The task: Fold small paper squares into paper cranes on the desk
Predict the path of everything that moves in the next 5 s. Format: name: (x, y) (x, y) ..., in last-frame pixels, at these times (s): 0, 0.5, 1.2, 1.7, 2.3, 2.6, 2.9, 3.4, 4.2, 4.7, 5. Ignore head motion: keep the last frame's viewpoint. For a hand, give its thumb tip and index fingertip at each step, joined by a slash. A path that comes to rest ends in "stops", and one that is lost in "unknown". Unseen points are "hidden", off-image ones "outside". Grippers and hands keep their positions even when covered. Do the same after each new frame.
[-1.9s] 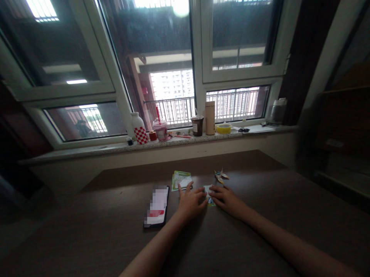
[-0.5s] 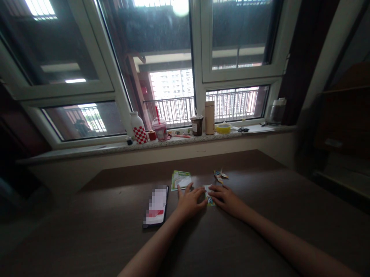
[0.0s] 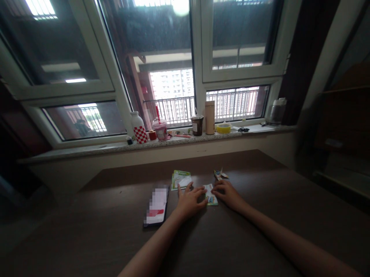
right hand: (212, 192)/(211, 192) (214, 195)/(212, 193) (218, 204)/(212, 193) (218, 197)/(215, 196) (216, 191)/(214, 190) (217, 190)/(213, 186) (217, 190)/(213, 184) (215, 189)/(213, 188) (215, 197)/(213, 188) (218, 205)/(213, 189) (217, 199)/(214, 190)

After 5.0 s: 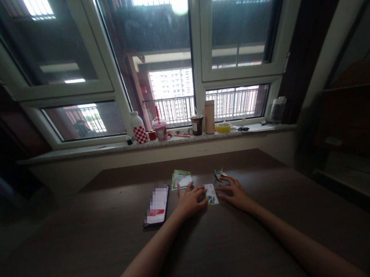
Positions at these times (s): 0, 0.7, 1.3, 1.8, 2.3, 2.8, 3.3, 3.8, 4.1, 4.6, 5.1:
right hand: (218, 198)/(215, 189) (216, 190)/(215, 189) (217, 188)/(213, 184) (215, 189)/(213, 188) (214, 192)/(213, 188) (217, 200)/(213, 188) (218, 203)/(214, 190) (218, 194)/(217, 194) (216, 190)/(215, 190) (218, 189)/(213, 184) (218, 193)/(209, 191)

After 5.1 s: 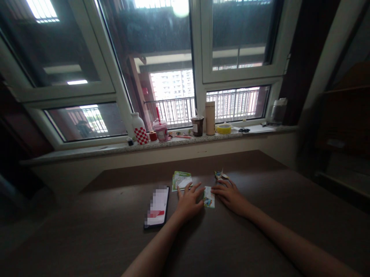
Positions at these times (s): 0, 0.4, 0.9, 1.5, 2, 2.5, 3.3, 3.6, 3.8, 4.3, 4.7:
left hand: (203, 201)/(206, 189) (205, 201)/(207, 196) (205, 199)/(206, 196) (206, 200)/(203, 195) (202, 202)/(202, 194) (200, 201)/(201, 193) (203, 200)/(206, 198) stops
right hand: (219, 195)/(210, 193) (217, 197)/(210, 196) (213, 198)/(214, 199) (211, 199)/(212, 196) (216, 199)/(211, 196) (223, 199)/(211, 197) (215, 199)/(211, 198) (214, 197)/(211, 199) (213, 193)/(212, 192) (213, 195)/(210, 194) (212, 198)/(208, 197)

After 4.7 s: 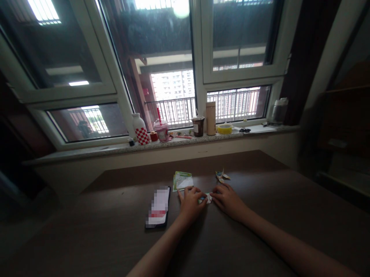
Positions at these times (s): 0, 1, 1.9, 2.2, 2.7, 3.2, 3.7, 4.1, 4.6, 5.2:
right hand: (213, 198)/(209, 197) (213, 199)/(208, 196) (213, 199)/(208, 196) (213, 200)/(208, 195) (218, 201)/(211, 201) (217, 204)/(209, 204) (216, 206)/(210, 207) (215, 205)/(210, 208) (219, 201)/(210, 201) (217, 201)/(211, 200)

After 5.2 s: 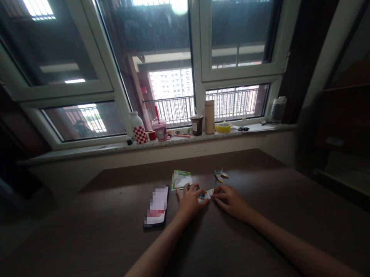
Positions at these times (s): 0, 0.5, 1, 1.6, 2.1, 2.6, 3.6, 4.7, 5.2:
right hand: (215, 199)/(210, 199) (215, 201)/(210, 200) (214, 201)/(208, 201) (214, 201)/(208, 200) (214, 201)/(208, 200) (215, 197)/(209, 198) (219, 193)/(215, 190) (214, 191)/(216, 192) (213, 196)/(216, 192)

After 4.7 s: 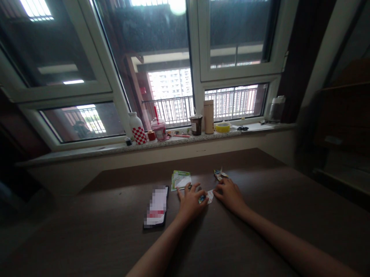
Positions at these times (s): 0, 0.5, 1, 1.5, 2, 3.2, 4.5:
right hand: (214, 191)/(215, 192) (213, 196)/(215, 192) (212, 201)/(214, 192) (216, 197)/(214, 198) (218, 189)/(215, 188) (214, 198)/(217, 192) (215, 192)/(213, 190)

